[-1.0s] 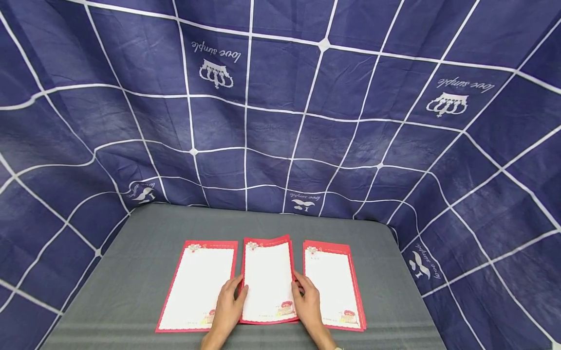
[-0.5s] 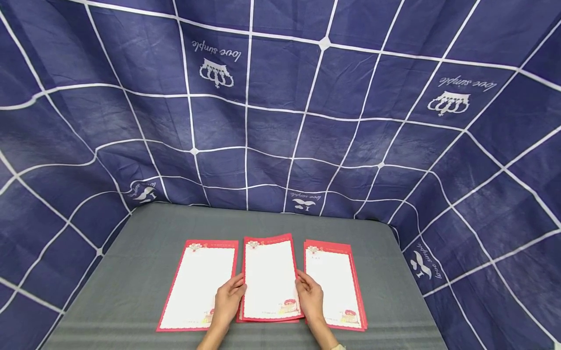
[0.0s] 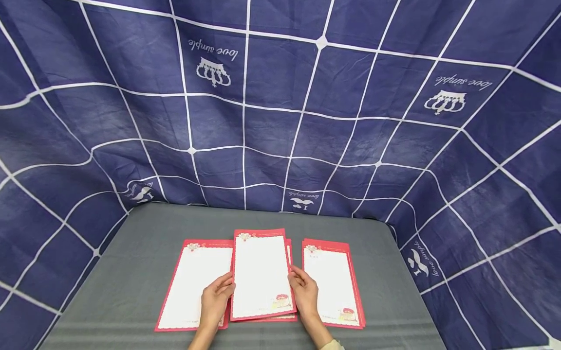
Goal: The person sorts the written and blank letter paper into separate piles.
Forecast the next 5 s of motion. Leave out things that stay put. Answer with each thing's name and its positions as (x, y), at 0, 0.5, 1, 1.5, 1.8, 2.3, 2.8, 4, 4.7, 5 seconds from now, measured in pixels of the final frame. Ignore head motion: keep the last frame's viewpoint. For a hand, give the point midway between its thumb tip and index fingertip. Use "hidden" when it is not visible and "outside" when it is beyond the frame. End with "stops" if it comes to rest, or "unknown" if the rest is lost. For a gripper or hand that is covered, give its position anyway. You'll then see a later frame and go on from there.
red-bordered letter paper sheet: (261, 274) (232, 275) (206, 282) (203, 284) stops
left hand: (229, 282) (195, 285) (168, 292) (164, 293) (163, 293) (162, 293) (161, 296) (179, 285) (240, 286) (246, 289)
right hand: (287, 275) (258, 276) (232, 281) (226, 287) (226, 287) (224, 288) (223, 289) (237, 276) (283, 274) (288, 278)

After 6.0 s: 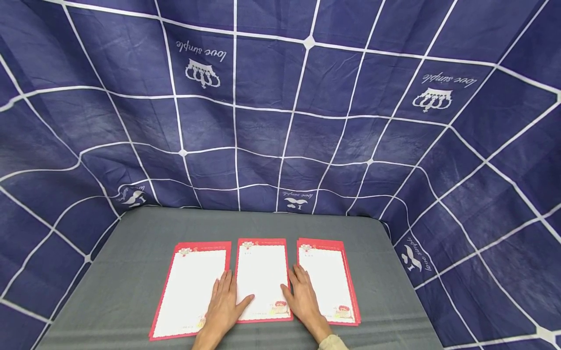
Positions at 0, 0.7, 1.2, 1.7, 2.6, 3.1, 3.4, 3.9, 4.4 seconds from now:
red-bordered letter paper sheet: (262, 279) (262, 279) (263, 279) (264, 277) (279, 274) (290, 275) (299, 275) (319, 276) (328, 278)
left hand: (238, 290) (239, 291) (240, 288) (238, 285) (249, 281) (260, 283) (269, 283) (289, 283) (299, 285)
right hand: (282, 281) (282, 281) (282, 277) (285, 273) (302, 272) (315, 275) (325, 276) (344, 280) (354, 281)

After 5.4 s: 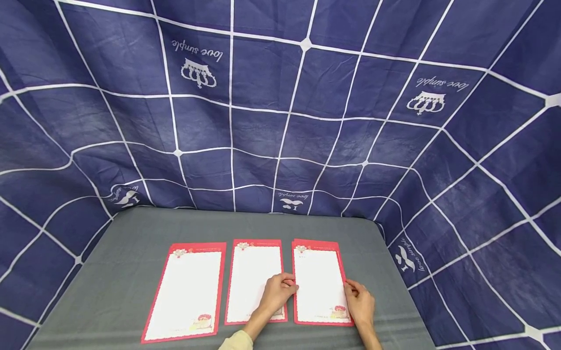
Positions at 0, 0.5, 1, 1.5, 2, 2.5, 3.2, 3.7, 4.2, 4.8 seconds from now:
red-bordered letter paper sheet: (257, 280) (257, 280) (257, 280) (257, 280) (257, 280) (257, 280) (257, 280) (255, 274) (251, 275) (225, 271)
left hand: (294, 288) (291, 286) (269, 280) (239, 282) (229, 289) (230, 288) (232, 289) (232, 283) (222, 283) (189, 282)
right hand: (346, 286) (341, 283) (314, 278) (285, 282) (282, 283) (283, 285) (280, 286) (280, 282) (275, 280) (251, 274)

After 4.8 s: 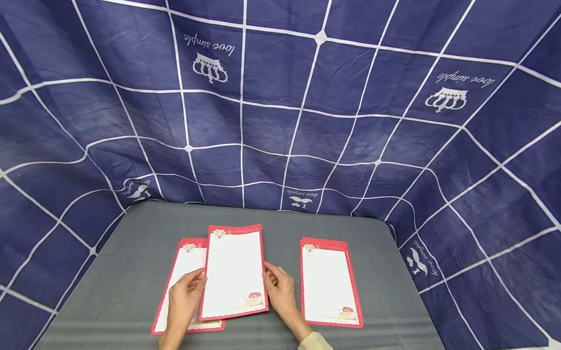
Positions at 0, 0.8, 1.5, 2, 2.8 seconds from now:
red-bordered letter paper sheet: (234, 271) (205, 279) (199, 283) stops
left hand: (198, 278) (166, 285) (157, 291) (160, 293) (161, 294)
right hand: (259, 272) (231, 280) (222, 286) stops

